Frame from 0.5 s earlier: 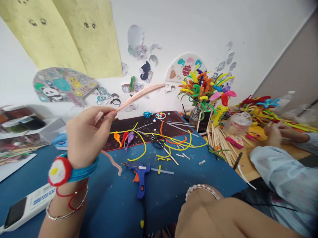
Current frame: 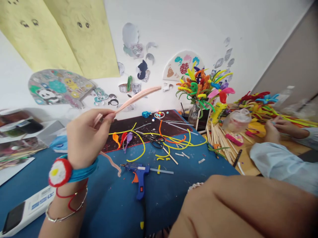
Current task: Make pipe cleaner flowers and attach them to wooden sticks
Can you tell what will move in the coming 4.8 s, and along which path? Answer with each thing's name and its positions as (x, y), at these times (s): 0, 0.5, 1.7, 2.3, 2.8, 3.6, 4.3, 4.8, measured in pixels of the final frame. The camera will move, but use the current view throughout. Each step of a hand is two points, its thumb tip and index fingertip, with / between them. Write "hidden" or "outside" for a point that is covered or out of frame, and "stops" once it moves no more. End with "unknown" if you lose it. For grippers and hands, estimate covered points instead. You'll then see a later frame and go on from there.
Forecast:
long pale pink pipe cleaner: (114, 113) (133, 127) (132, 168) (126, 175) (125, 184) (125, 192) (118, 194) (115, 186)
left hand: (111, 117)/(116, 112) (134, 128)/(134, 127) (137, 164)/(138, 168) (132, 158)/(141, 166) (137, 160)/(136, 170) (134, 159)/(134, 170) (139, 169)/(143, 173) (130, 156)/(133, 161)

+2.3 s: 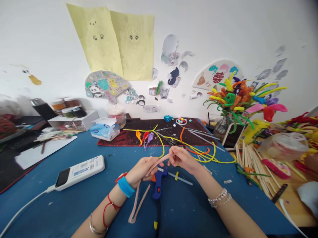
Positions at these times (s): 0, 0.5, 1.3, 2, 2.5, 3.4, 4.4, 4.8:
long pale pink pipe cleaner: (150, 170) (147, 178) (147, 186) (142, 185) (140, 177) (142, 181) stops
left hand: (158, 155)/(164, 166) (161, 159)/(158, 168) (160, 157)/(158, 168) (164, 168)/(167, 173) (157, 153)/(158, 159) (159, 153)/(162, 159) (156, 152)/(160, 159) (156, 152)/(159, 160)
right hand: (174, 148)/(172, 156) (168, 153)/(166, 149) (167, 159)/(160, 153) (169, 158)/(162, 152) (165, 158)/(161, 160) (159, 164)/(156, 171) (160, 162)/(158, 167) (161, 163)/(159, 168)

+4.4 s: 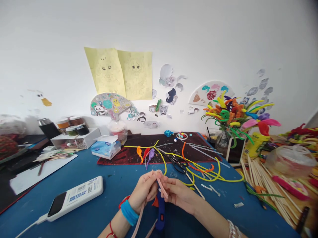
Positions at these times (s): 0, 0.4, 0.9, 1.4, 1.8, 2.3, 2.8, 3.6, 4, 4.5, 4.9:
long pale pink pipe cleaner: (144, 205) (143, 206) (145, 214) (146, 218) (144, 218) (144, 219) (136, 217) (138, 231) (137, 227) (134, 225) (132, 221)
black-handled scissors: (175, 161) (175, 161) (175, 161) (175, 161) (175, 161) (175, 161) (175, 161) (178, 165) (180, 159) (152, 192) (150, 195)
left hand: (158, 171)/(163, 180) (158, 172)/(162, 181) (158, 171)/(162, 177) (161, 173)/(160, 173) (159, 172)/(163, 177) (158, 171)/(162, 176) (161, 176)/(160, 185) (161, 178)/(164, 184) (147, 170)/(150, 172) (132, 166)/(137, 167) (131, 165)/(135, 166)
right hand: (162, 184)/(161, 190) (163, 184)/(162, 191) (161, 186)/(164, 197) (160, 187)/(161, 198) (159, 190)/(162, 203) (160, 188)/(165, 202) (167, 194)/(178, 206) (181, 170)/(184, 172) (178, 178)/(174, 174) (162, 210)/(155, 217) (162, 211)/(155, 226)

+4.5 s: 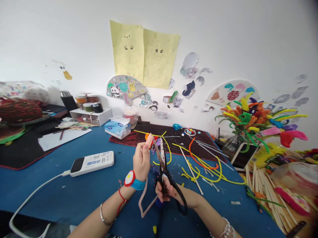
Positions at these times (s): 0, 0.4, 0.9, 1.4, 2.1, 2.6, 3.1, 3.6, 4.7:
long pale pink pipe cleaner: (144, 193) (143, 190) (142, 190) (144, 192) (147, 199) (146, 198) (142, 194) (146, 199) (150, 202)
black-handled scissors: (163, 171) (162, 173) (160, 174) (165, 170) (170, 164) (171, 164) (210, 151) (193, 152) (194, 155)
short pale pink pipe cleaner piece: hidden hidden hidden hidden hidden hidden (160, 148) (168, 154) (168, 161)
left hand: (146, 146)/(149, 149) (146, 145)/(148, 147) (144, 145)/(146, 149) (150, 149)/(152, 151) (159, 158)/(162, 159) (159, 158)/(162, 158) (154, 153)/(157, 155) (163, 156)/(163, 162) (169, 162)/(170, 170)
right hand: (171, 187)/(161, 191) (171, 188)/(161, 198) (170, 188)/(160, 198) (173, 184)/(159, 192) (180, 178)/(165, 184) (186, 178)/(167, 189) (215, 159)/(199, 169) (196, 155)/(199, 146) (172, 166)/(169, 163)

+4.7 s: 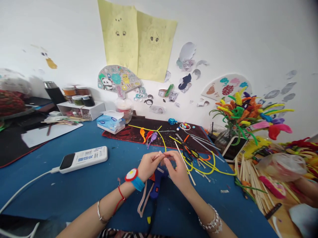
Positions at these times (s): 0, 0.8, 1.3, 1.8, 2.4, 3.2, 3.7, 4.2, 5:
long pale pink pipe cleaner: (144, 195) (191, 159) (201, 166) stops
right hand: (166, 160)/(163, 157) (223, 144)/(222, 148) (221, 146)/(220, 141) (172, 160)/(169, 159) (171, 161)/(169, 160) (166, 162)/(164, 162) (168, 160)/(166, 160) (168, 162)/(166, 159) (170, 159)/(171, 157)

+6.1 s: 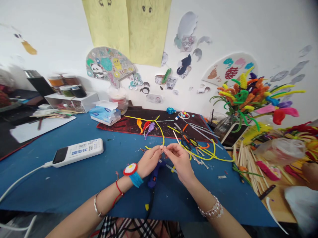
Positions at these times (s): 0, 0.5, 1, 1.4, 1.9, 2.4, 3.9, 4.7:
left hand: (163, 148)/(165, 155) (165, 151)/(169, 144) (164, 148)/(167, 147) (163, 148)/(162, 149) (163, 147)/(164, 146) (162, 150)/(166, 147) stops
right hand: (166, 149)/(167, 149) (167, 149)/(170, 149) (166, 149)/(171, 150) (166, 151)/(170, 151) (167, 151)/(171, 150) (165, 153)/(169, 152) (168, 151)/(173, 151) (169, 150)/(177, 152)

